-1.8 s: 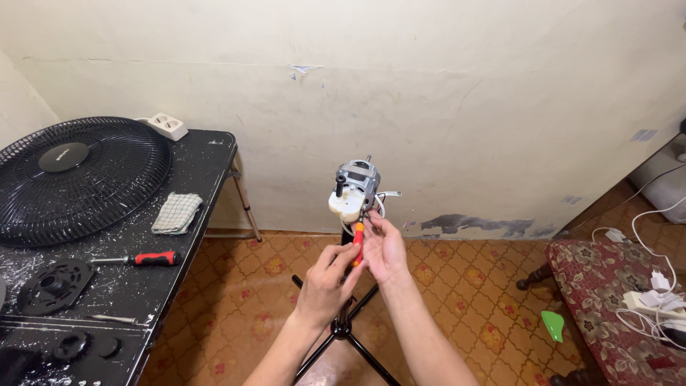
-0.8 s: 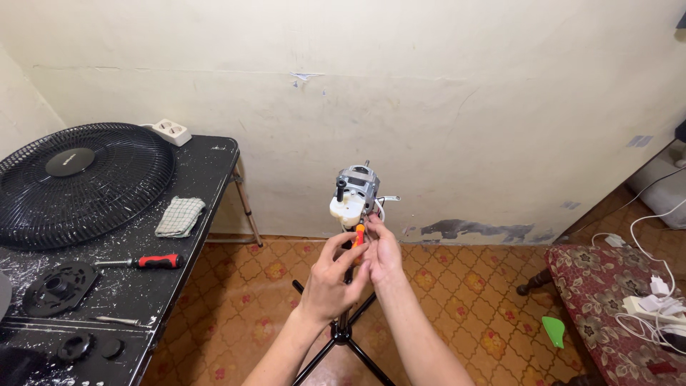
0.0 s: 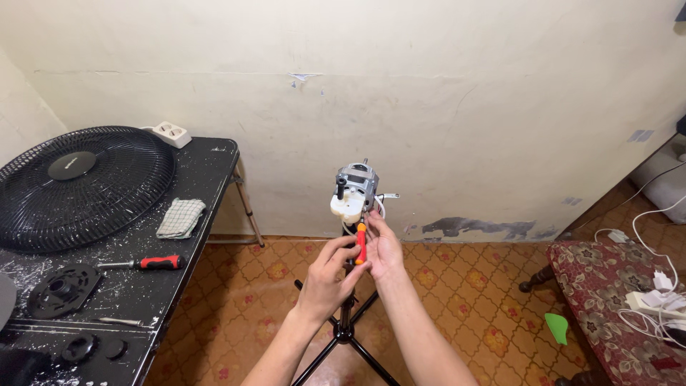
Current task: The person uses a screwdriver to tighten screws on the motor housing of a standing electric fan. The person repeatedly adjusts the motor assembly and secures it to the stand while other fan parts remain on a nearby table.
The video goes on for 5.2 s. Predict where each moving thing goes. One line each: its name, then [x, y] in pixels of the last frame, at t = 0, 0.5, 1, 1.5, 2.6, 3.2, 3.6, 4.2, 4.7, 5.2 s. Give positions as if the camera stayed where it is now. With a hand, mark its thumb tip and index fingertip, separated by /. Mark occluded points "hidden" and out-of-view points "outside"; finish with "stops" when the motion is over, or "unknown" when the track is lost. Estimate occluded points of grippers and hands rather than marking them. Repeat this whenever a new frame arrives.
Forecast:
red and yellow screwdriver: [361, 240] [364, 238] [360, 234] hidden hidden hidden hidden [301, 225] [318, 233] [318, 237]
left hand: [366, 266]/[358, 247] [368, 267]/[367, 249] [358, 259]/[361, 244] [344, 223]/[322, 185] [356, 230]/[355, 176] [356, 231]/[355, 177] [357, 230]/[354, 176] [296, 210]/[282, 188] [320, 235]/[305, 239] [322, 240]/[306, 249]
right hand: [372, 219]/[370, 209] [368, 210]/[366, 211] [371, 211]/[370, 210] [366, 213]/[367, 209] [372, 214]/[369, 214] [373, 216]/[369, 215] [373, 213]/[370, 213] [366, 214]/[358, 209] stops

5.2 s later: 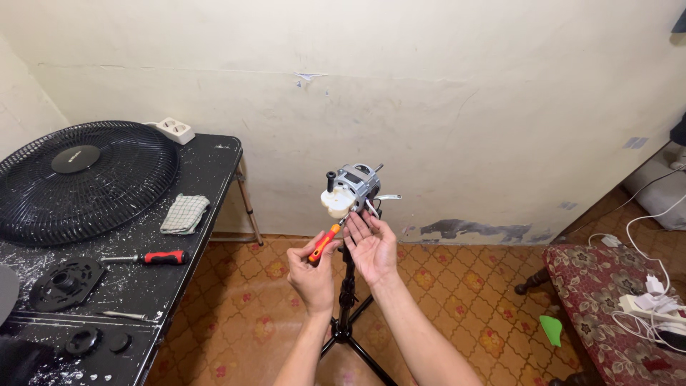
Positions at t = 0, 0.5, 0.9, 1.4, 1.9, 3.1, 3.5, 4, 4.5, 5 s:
red and yellow screwdriver: [327, 238] [327, 238] [328, 237] [328, 238] [336, 226] [334, 238] [334, 237] [337, 228] [340, 221] [341, 218]
left hand: [331, 241]/[315, 250] [333, 240]/[316, 249] [334, 241]/[317, 251] [333, 241]/[319, 248] [335, 235]/[332, 225] [337, 242]/[330, 232] [337, 242]/[331, 231] [336, 237]/[330, 224] [342, 227]/[334, 224] [343, 227]/[336, 219]

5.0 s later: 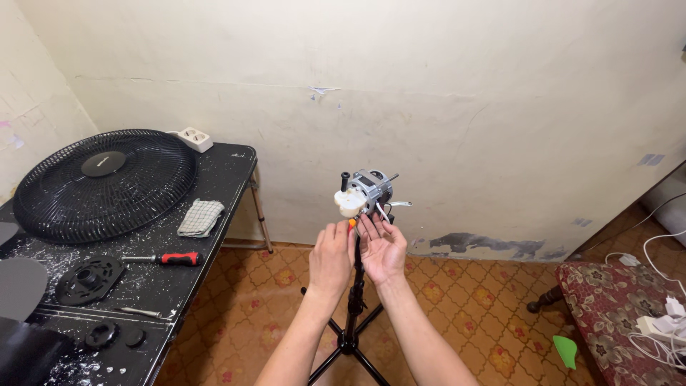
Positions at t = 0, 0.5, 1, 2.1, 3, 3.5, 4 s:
left hand: [353, 232]/[347, 224] [357, 230]/[350, 225] [357, 231]/[346, 233] [353, 236]/[344, 240] [352, 244]/[346, 237] [353, 247]/[349, 227] [355, 240]/[349, 218]
right hand: [385, 223]/[373, 214] [381, 221]/[374, 213] [374, 217]/[372, 217] [371, 214]/[370, 216] [370, 216]/[369, 218] [375, 220]/[371, 219] [373, 223]/[371, 223]

